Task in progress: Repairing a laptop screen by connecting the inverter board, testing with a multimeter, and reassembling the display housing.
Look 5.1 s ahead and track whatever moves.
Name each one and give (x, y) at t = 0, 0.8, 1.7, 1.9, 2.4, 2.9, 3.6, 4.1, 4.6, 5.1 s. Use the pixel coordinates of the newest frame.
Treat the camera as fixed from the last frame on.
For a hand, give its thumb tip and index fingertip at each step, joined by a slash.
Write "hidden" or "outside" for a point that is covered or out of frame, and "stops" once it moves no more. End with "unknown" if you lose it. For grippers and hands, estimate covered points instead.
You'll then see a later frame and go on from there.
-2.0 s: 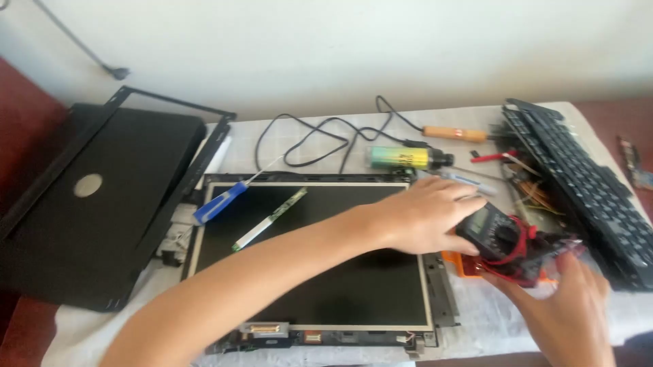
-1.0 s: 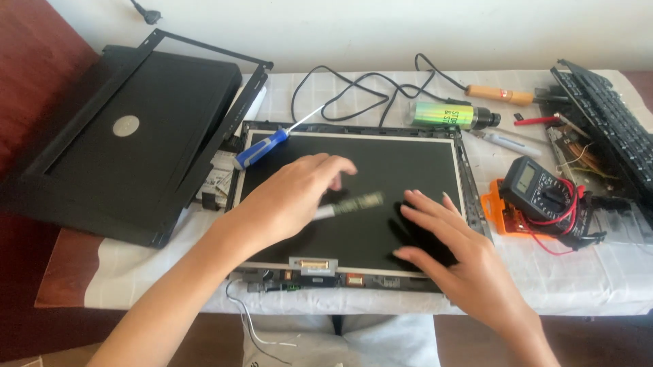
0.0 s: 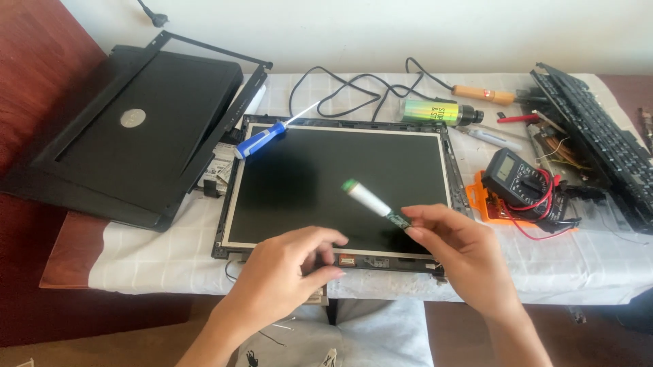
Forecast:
green and white inverter board: (377, 205) (395, 217) (393, 237) (397, 248) (398, 249) (397, 247) (403, 244) (400, 249) stops
left hand: (339, 275)/(343, 248) (381, 224)/(398, 209) (375, 244)/(397, 230) (381, 250)/(403, 243) (384, 250)/(407, 244) (388, 244)/(406, 245) (388, 244)/(407, 237) (382, 250)/(406, 242) stops
right hand: (414, 231)/(404, 216) (448, 263)/(435, 248) (442, 252)/(432, 260) (442, 251)/(432, 260) (442, 251)/(432, 259) (439, 253)/(432, 253) (448, 260)/(433, 252) (443, 260)/(434, 258) stops

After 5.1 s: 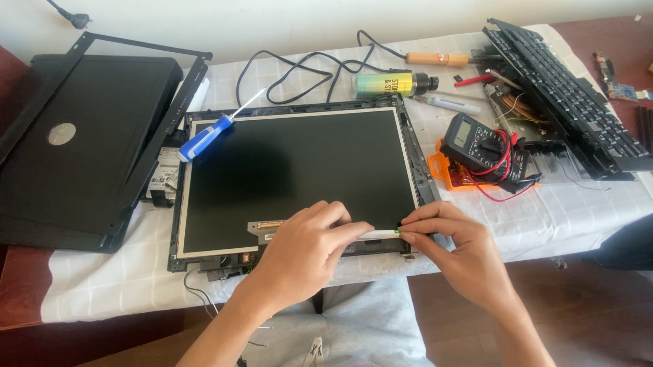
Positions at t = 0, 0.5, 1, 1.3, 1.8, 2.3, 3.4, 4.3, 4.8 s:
green and white inverter board: (367, 234) (368, 234) (360, 245) (344, 250) (335, 251) (343, 249) (357, 248) stops
left hand: (344, 237)/(371, 227) (346, 237)/(373, 229) (353, 254)/(349, 244) (301, 247)/(303, 224) (289, 242)/(296, 229) (308, 261)/(299, 260) (313, 257)/(308, 253) (318, 250)/(313, 254) (318, 249)/(311, 256)
right hand: (408, 236)/(399, 233) (407, 234)/(401, 234) (394, 252)/(380, 247) (393, 252)/(378, 251) (382, 252)/(374, 248) (388, 249)/(382, 247) (410, 264)/(415, 250) (400, 273)/(414, 243) (403, 269)/(414, 241)

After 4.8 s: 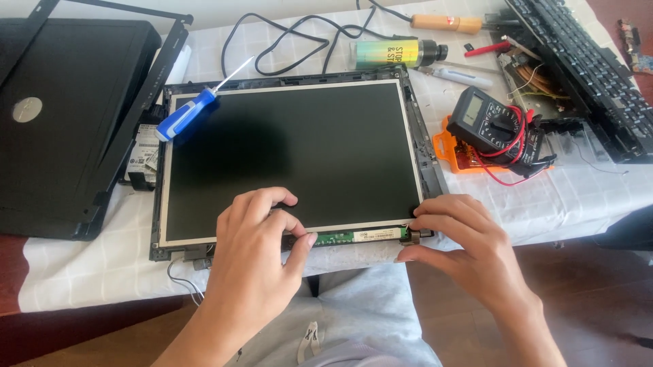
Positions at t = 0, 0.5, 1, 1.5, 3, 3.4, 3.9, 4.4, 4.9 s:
black multimeter with red leads: (488, 122) (488, 122) (488, 122) (488, 122) (488, 122) (488, 122) (512, 91) (433, 16) (439, 82)
green and white inverter board: (354, 236) (355, 236) (355, 236) (355, 236) (370, 233) (374, 232) (372, 234) stops
left hand: (309, 237)/(301, 244) (310, 236)/(302, 243) (310, 237)/(303, 242) (311, 236)/(305, 241) (331, 243)/(356, 242) (346, 243)/(359, 243) (343, 262)/(363, 253) (357, 259)/(358, 259) (351, 266)/(360, 260)
right hand: (400, 259)/(412, 228) (408, 251)/(414, 228) (409, 252)/(414, 227) (410, 251)/(416, 227) (396, 270)/(410, 225) (465, 158)/(498, 107) (492, 132)/(515, 59) (419, 54)/outside (451, 96)/(459, 57)

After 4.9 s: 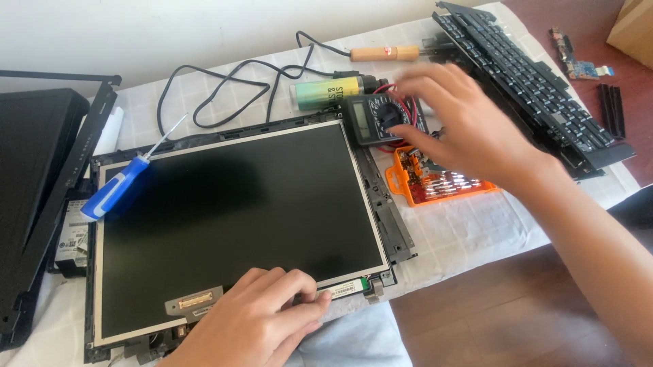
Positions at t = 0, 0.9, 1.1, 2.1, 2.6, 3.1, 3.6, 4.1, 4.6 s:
green and white inverter board: (335, 291) (333, 291) (334, 289) (307, 299) (307, 299) (303, 301) (265, 309) (250, 314) (252, 318)
display cable connector with metal bracket: (195, 302) (195, 302) (195, 302) (202, 350) outside outside stops
left hand: (317, 327)/(326, 317) (320, 321)/(324, 317) (320, 325)/(328, 314) (235, 300)/(238, 272) (232, 341)/(241, 336) (235, 332)/(245, 307) (233, 335)/(247, 324) (231, 335)/(241, 328) (243, 312)/(231, 306)
right hand: (393, 134)/(394, 97) (425, 174)/(424, 182) (427, 178)/(427, 196) (424, 158)/(414, 171) (421, 167)/(422, 175) (426, 156)/(427, 153) (263, 301)/(261, 305) (258, 309)/(255, 310) (255, 308)/(253, 306)

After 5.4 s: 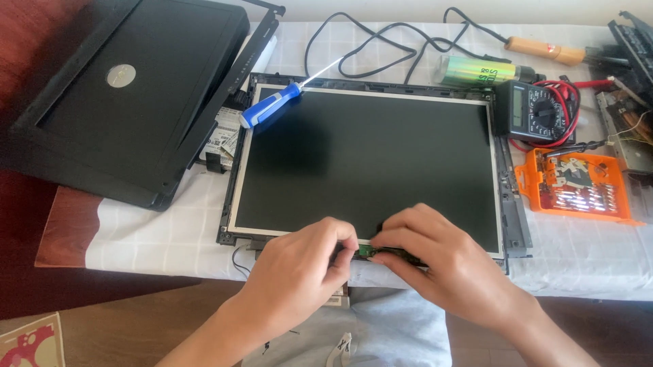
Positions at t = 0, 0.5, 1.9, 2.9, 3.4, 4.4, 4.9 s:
left hand: (342, 249)/(346, 248) (340, 247)/(342, 247) (341, 249)/(340, 245) (341, 250)/(340, 247) (340, 248)/(350, 252) (342, 257)/(347, 268) (344, 263)/(348, 254)
right hand: (376, 259)/(374, 244) (382, 258)/(382, 247) (395, 268)/(386, 256) (349, 298)/(382, 261) (362, 274)/(379, 257) (366, 279)/(383, 257) (367, 281)/(374, 252)

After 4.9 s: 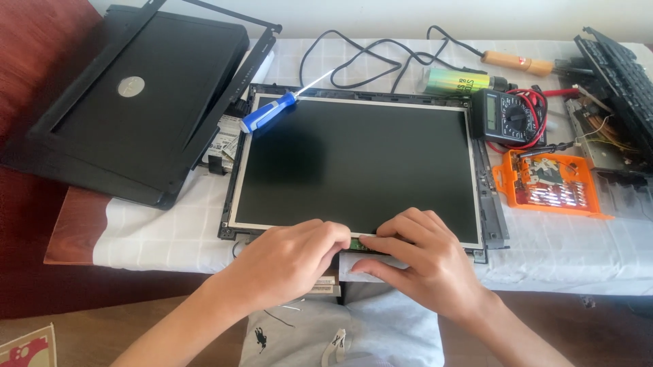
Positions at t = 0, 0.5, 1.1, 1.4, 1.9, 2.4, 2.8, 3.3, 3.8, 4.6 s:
green and white inverter board: (359, 245) (389, 246) (388, 245) (357, 249) (357, 249) (357, 249) (357, 249) (357, 249) hidden hidden
blue-handled screwdriver: (268, 112) (268, 112) (268, 112) (269, 116) (274, 163) (286, 158) (303, 184) (312, 192) (342, 194) hidden
left hand: (337, 255)/(340, 245) (333, 249)/(332, 244) (290, 156)/(276, 130) (270, 139)/(252, 109) (242, 154)/(258, 136) (302, 173)/(312, 139) (318, 197)/(328, 164) (328, 207)/(335, 172) (368, 203)/(368, 176) (386, 227)/(401, 209)
right hand: (357, 270)/(364, 243) (343, 274)/(355, 244) (345, 280)/(353, 244) (349, 314)/(349, 265) (368, 229)/(363, 213) (338, 233)/(332, 226) (339, 236)/(331, 238) (342, 236)/(336, 238) (345, 239)/(347, 238) (342, 227)/(380, 220)

